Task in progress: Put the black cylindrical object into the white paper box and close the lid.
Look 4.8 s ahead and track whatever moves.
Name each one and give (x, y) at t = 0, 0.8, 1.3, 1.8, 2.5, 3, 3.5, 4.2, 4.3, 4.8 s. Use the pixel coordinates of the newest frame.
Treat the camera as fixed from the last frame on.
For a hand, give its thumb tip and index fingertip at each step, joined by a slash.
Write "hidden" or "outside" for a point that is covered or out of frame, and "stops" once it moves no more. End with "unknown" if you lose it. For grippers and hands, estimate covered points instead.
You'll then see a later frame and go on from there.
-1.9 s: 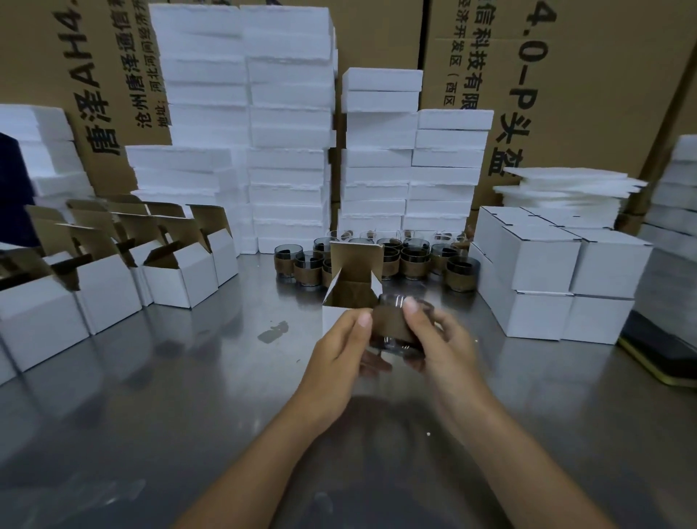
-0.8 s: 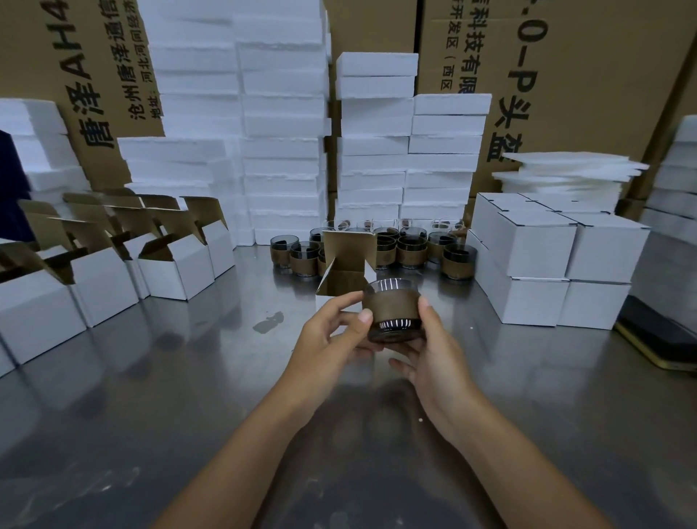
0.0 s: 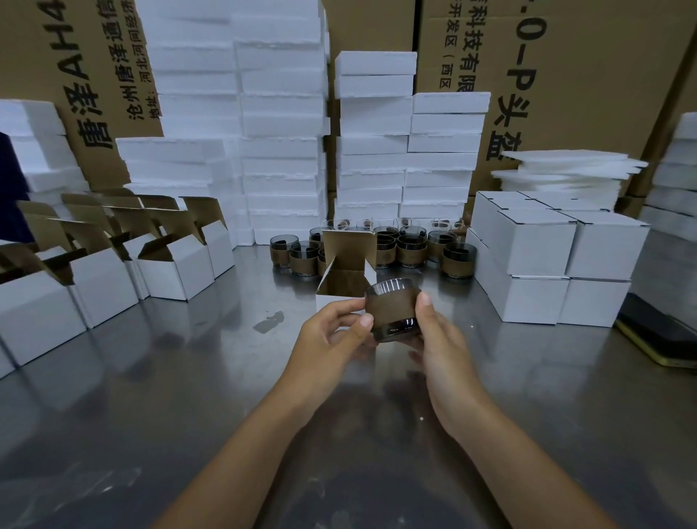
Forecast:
dark glass cup with brown sleeve: (393, 310) (389, 319) (388, 313) (384, 315) (390, 332) (391, 323) (388, 314) (380, 308) (377, 308) (405, 290)
small white paper box: (345, 286) (345, 286) (345, 286) (345, 286) (345, 286) (345, 286) (345, 286) (346, 302) (362, 311) (398, 346)
left hand: (369, 316)/(370, 302) (359, 302)/(386, 307) (380, 331)/(375, 283) (380, 323)/(378, 287) (374, 311)/(392, 320) (365, 310)/(376, 308) (348, 303)/(365, 296) (352, 323)/(354, 309) (362, 329)/(356, 316) (389, 339)/(382, 336)
right hand: (418, 292)/(385, 309) (359, 341)/(396, 294) (363, 345)/(399, 298) (361, 347)/(394, 300) (399, 297)/(377, 320) (404, 304)/(390, 316) (360, 343)/(401, 289) (355, 340)/(397, 273) (353, 341)/(393, 270) (385, 313)/(427, 254)

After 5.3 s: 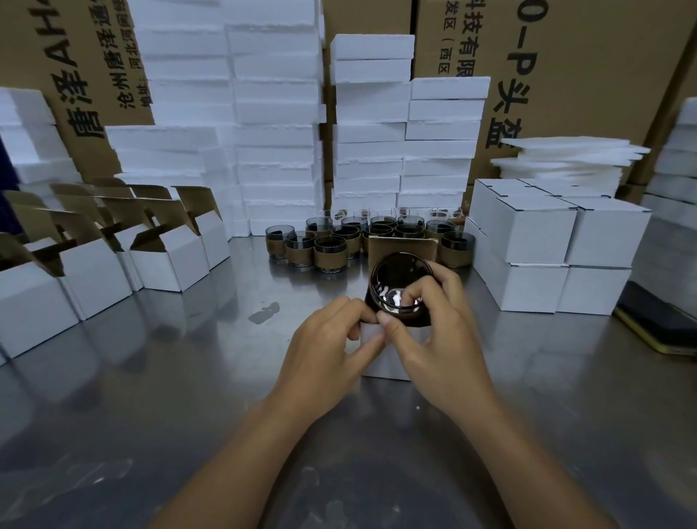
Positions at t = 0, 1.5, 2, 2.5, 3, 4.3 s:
small white paper box: (392, 338) (388, 340) (388, 342) (387, 338) (385, 336) (604, 307)
left hand: (386, 329)/(374, 329) (368, 306)/(371, 290) (368, 299)/(372, 294) (360, 319)/(371, 296) (360, 309)/(369, 295) (353, 304)/(361, 297)
right hand: (381, 313)/(400, 307) (410, 305)/(402, 291) (380, 301)/(391, 287) (382, 317)/(391, 294) (345, 348)/(384, 288) (579, 307)/(631, 277)

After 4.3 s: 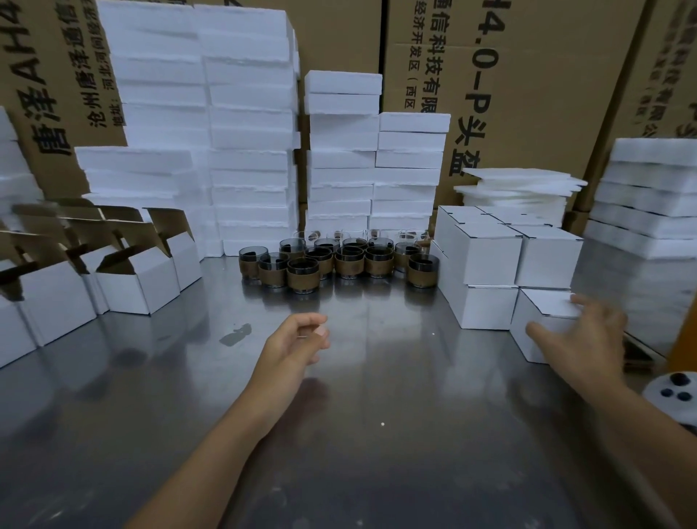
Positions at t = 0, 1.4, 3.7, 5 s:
small white paper box: (137, 279) (137, 277) (294, 294) (299, 301)
dark glass cup with brown sleeve: (303, 275) (303, 275) hidden (349, 326)
left hand: (322, 325)/(330, 318) (121, 284)/(125, 267) (341, 321)/(340, 322) (324, 320)/(339, 320)
right hand: (527, 325)/(569, 297) (370, 350)/(366, 350) (331, 278)/(330, 278) (342, 321)/(347, 305)

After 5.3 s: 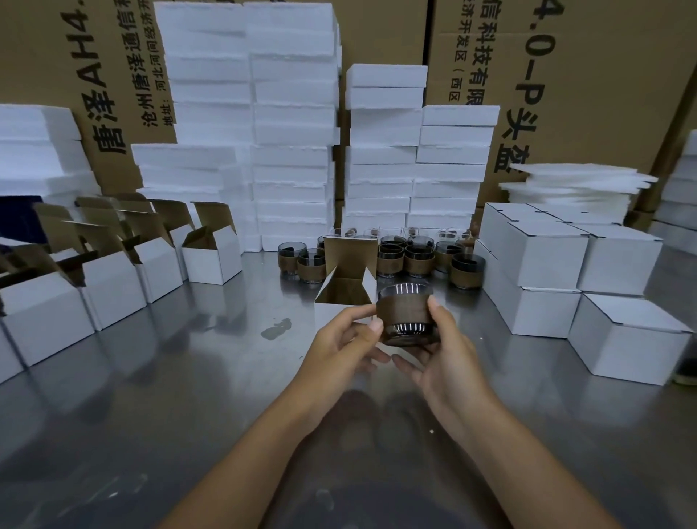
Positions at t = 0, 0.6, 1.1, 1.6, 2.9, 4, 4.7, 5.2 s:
small white paper box: (346, 297) (346, 297) (346, 297) (346, 297) (346, 297) (346, 297) (345, 308) (403, 353)
dark glass cup with brown sleeve: (404, 313) (407, 315) (403, 328) (400, 331) (398, 328) (400, 321) (398, 308) (400, 299)
left hand: (381, 323)/(388, 304) (377, 318)/(390, 305) (369, 314)/(389, 319) (365, 309)/(391, 316) (372, 315)/(384, 303) (370, 312)/(376, 296) (341, 311)/(339, 303) (392, 346)/(387, 339)
right hand: (424, 300)/(398, 310) (430, 300)/(398, 308) (378, 326)/(415, 299) (365, 343)/(409, 299) (380, 327)/(407, 295) (390, 320)/(401, 301) (371, 328)/(417, 280) (378, 319)/(422, 267)

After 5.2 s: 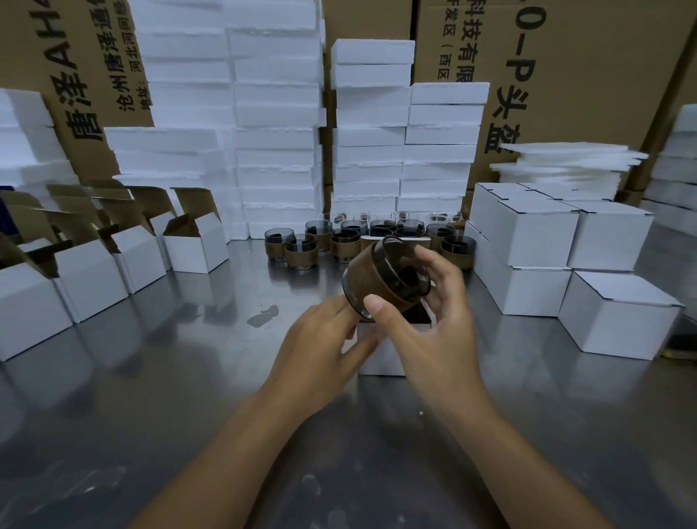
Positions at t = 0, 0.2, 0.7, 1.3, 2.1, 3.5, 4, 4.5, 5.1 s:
small white paper box: (390, 335) (390, 335) (389, 334) (386, 330) (382, 333) (375, 336) (435, 326) (541, 308) (550, 314)
dark glass cup with brown sleeve: (386, 279) (395, 279) (394, 288) (386, 309) (381, 320) hidden hidden hidden hidden
left hand: (379, 329)/(374, 321) (382, 334)/(372, 326) (376, 331)/(366, 328) (383, 329)/(379, 316) (359, 301)/(355, 270) (347, 313)/(350, 282) (339, 299)/(336, 283) (341, 303)/(337, 282) (335, 304)/(338, 292)
right hand: (362, 299)/(408, 245) (373, 299)/(414, 244) (373, 316)/(386, 304) (385, 303)/(380, 322) (400, 303)/(400, 274) (345, 335)/(359, 309) (417, 322)/(430, 289) (526, 303)/(538, 286) (402, 303)/(400, 289)

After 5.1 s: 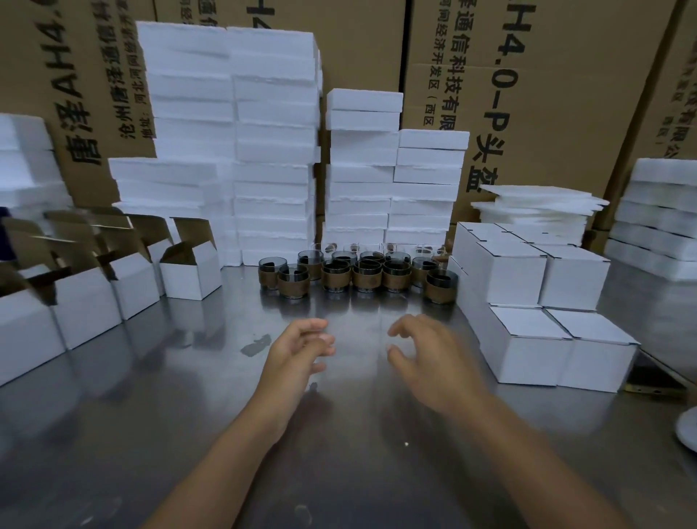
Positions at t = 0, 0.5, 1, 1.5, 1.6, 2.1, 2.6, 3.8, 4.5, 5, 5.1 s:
small white paper box: (191, 269) (191, 269) (192, 269) (249, 263) (287, 265) (337, 329) (340, 318) stops
dark glass cup with brown sleeve: (396, 277) (396, 277) (396, 277) (396, 277) (396, 277) (396, 277) (396, 277) (419, 307) (377, 346) (388, 338) (388, 338)
left hand: (326, 337)/(330, 326) (239, 294)/(248, 286) (174, 275)/(173, 259) (246, 258)/(248, 258) (281, 261)/(284, 261) (338, 324)/(338, 325) (345, 322)/(333, 320) (351, 330)/(352, 329) (358, 339)/(371, 338) (363, 335)/(368, 330) (364, 336)/(368, 329)
right hand: (389, 337)/(387, 323) (394, 360)/(386, 349) (390, 357)/(388, 353) (392, 366)/(390, 357) (393, 355)/(390, 353) (394, 343)/(389, 343) (393, 299)/(405, 283) (403, 291)/(438, 285) (373, 342)/(378, 323) (400, 322)/(381, 331) (402, 321)/(380, 332)

